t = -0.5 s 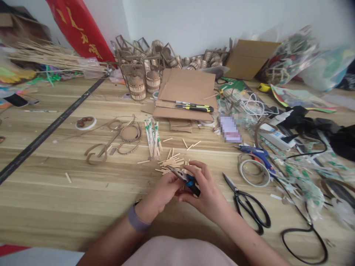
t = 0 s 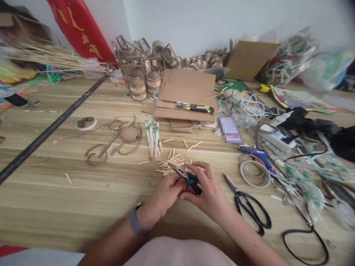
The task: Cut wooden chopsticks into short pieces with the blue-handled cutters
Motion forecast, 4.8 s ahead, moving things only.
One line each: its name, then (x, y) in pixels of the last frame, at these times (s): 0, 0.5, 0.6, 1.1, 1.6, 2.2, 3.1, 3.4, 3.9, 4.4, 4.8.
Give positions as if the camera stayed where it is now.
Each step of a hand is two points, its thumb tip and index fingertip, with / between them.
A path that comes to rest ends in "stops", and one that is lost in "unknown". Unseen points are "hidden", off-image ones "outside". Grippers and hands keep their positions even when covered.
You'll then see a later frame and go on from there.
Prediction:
blue-handled cutters: (189, 180) (215, 194) (213, 193) (202, 188) (202, 188) (200, 188) (201, 190) (201, 189) (204, 176) (194, 175) (193, 184)
wooden chopstick: (184, 174) (190, 177) (190, 177) (194, 178) (194, 178) (194, 179) (194, 180) (193, 179) (193, 184) (187, 182) (185, 189)
left hand: (192, 178)/(191, 185) (193, 178)/(194, 184) (193, 178)/(194, 184) (196, 182)/(194, 195) (195, 182)/(193, 195) (197, 186)/(191, 196) (196, 182)/(196, 195) (194, 181)/(193, 194) (192, 186)/(192, 197) (186, 187)/(186, 197) (195, 179)/(192, 193)
right hand: (182, 190)/(185, 167) (211, 201)/(211, 206) (208, 200)/(208, 204) (198, 196)/(197, 200) (198, 199)/(197, 201) (193, 198)/(192, 202) (197, 202)/(197, 200) (193, 198)/(195, 199) (201, 180)/(198, 174) (195, 178)/(194, 178) (195, 188)/(192, 186)

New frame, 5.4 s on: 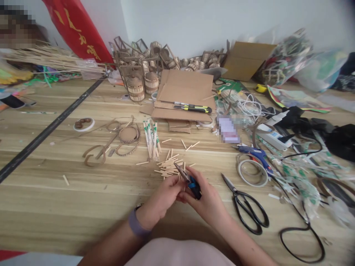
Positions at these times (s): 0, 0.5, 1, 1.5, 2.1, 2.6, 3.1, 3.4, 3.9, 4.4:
blue-handled cutters: (190, 183) (207, 167) (206, 172) (217, 174) (249, 165) (237, 168) (212, 179) (222, 175) (223, 173) (216, 178)
wooden chopstick: hidden hidden hidden (169, 133) (213, 171) (209, 171) (212, 167) (216, 168) (215, 169) (209, 172)
wooden chopstick: hidden hidden hidden (170, 133) (213, 172) (209, 173) (213, 170) (216, 171) (216, 170) (210, 174)
green-printed chopstick wrapper: hidden hidden (155, 135) (169, 133) (212, 171) (206, 171) (201, 180) (205, 182) (207, 181) (200, 187)
left hand: (192, 178)/(190, 186) (170, 164)/(172, 158) (157, 152)/(153, 155) (159, 157)/(158, 162) (185, 180)/(184, 184) (183, 179)/(181, 185) (191, 187)/(190, 193) (180, 181)/(181, 186) (117, 161)/(118, 160) (176, 175)/(177, 178)
right hand: (183, 194)/(184, 168) (201, 170)/(200, 162) (201, 174)/(199, 167) (206, 174)/(204, 172) (239, 160)/(237, 159) (232, 162)/(230, 160) (203, 175)/(201, 177) (212, 170)/(210, 170) (213, 170)/(209, 169) (206, 175)/(203, 180)

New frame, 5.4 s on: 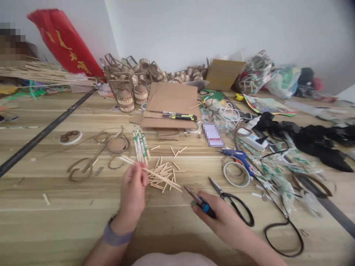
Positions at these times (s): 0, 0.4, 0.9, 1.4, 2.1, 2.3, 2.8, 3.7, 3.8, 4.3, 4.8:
blue-handled cutters: (203, 205) (292, 150) (181, 194) (194, 173) (186, 183) (182, 186) (178, 192) (195, 196) (192, 197) (188, 198) (187, 198)
wooden chopstick: (151, 174) (157, 179) (162, 179) (162, 178) (160, 162) (162, 164) (159, 160) (176, 164) (180, 169) (183, 174) (184, 176)
wooden chopstick: (152, 171) (158, 179) (165, 179) (186, 167) (197, 164) stops
left hand: (140, 161)/(146, 169) (149, 165)/(153, 173) (163, 171)/(169, 180) (166, 176)/(169, 186) (168, 175)/(170, 180) (171, 177)/(174, 184) (168, 178)/(171, 185) (176, 186)/(178, 198) (178, 189)/(179, 204) (181, 194)/(181, 207) (181, 196)/(181, 211)
right hand: (194, 205)/(202, 215) (280, 158)/(283, 149) (174, 195)/(179, 204) (183, 175)/(188, 181) (169, 191)/(175, 177) (168, 193)/(172, 181) (178, 188)/(172, 200) (197, 211)/(193, 209) (196, 214)/(187, 207) (194, 218)/(183, 210) (193, 218)/(186, 215)

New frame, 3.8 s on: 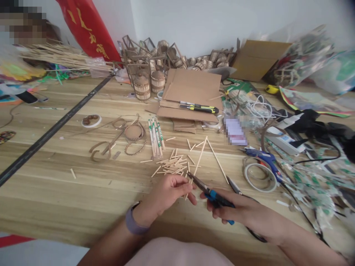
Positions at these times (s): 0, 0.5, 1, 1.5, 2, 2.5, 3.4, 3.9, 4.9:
blue-handled cutters: (209, 194) (204, 194) (204, 194) (205, 196) (203, 194) (202, 193) (192, 175) (247, 176) (196, 186)
wooden chopstick: (198, 164) (202, 170) (203, 171) (205, 172) (202, 173) (201, 172) (210, 172) (267, 172) (204, 169)
left hand: (196, 185)/(195, 198) (199, 190)/(197, 202) (198, 192)/(197, 205) (198, 193)/(195, 209) (198, 185)/(196, 199) (196, 186)/(196, 199) (182, 182)/(184, 187) (186, 177)/(186, 189) (193, 190)/(195, 201)
right hand: (214, 212)/(202, 203) (211, 215)/(197, 204) (210, 215)/(201, 211) (209, 212)/(200, 210) (209, 214)/(199, 208) (200, 205)/(194, 203) (194, 179)/(194, 177) (237, 178)/(240, 177) (197, 191)/(184, 167)

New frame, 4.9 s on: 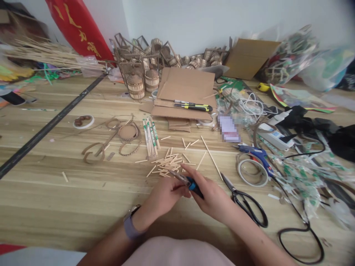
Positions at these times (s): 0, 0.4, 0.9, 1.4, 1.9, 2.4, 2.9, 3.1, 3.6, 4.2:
blue-handled cutters: (190, 184) (190, 179) (199, 178) (205, 192) (201, 191) stops
wooden chopstick: (198, 167) (177, 160) (181, 162) (191, 171) (195, 176) stops
left hand: (187, 188)/(190, 198) (185, 170)/(186, 177) (187, 174)/(189, 177) (191, 186)/(193, 191) (193, 191)/(196, 199) (193, 192)/(195, 199) (194, 192)/(196, 200) (195, 191)/(196, 200) (193, 192)/(194, 204) (192, 186)/(192, 196)
right hand: (192, 189)/(179, 165) (181, 188)/(182, 169) (190, 191)/(189, 179) (204, 199)/(200, 203) (198, 200)/(194, 200) (197, 202)/(193, 201) (198, 205)/(195, 203) (199, 205)/(196, 204) (198, 202)/(195, 203) (195, 204)/(191, 199)

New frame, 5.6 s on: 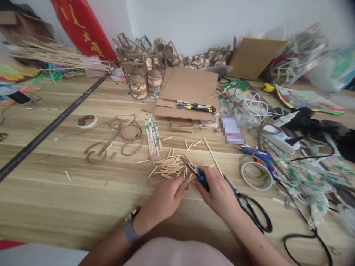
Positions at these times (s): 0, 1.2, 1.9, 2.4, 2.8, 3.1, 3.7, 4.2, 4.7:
blue-handled cutters: (199, 174) (191, 184) (193, 180) (211, 198) (202, 193) (201, 193) stops
wooden chopstick: (191, 178) (186, 188) (185, 175) (190, 177) (193, 180) stops
left hand: (186, 184)/(186, 193) (194, 187)/(192, 197) (192, 180)/(190, 189) (194, 184)/(191, 193) (196, 188)/(194, 198) (197, 189)/(193, 198) (194, 187)/(193, 199) (195, 186)/(192, 199) (192, 182)/(191, 195)
right hand: (194, 178)/(192, 171) (189, 193)/(182, 171) (183, 192)/(188, 165) (208, 207)/(206, 210) (199, 201)/(190, 199) (197, 201)/(191, 199) (193, 204)/(191, 202) (190, 200)/(191, 204) (196, 200)/(192, 198)

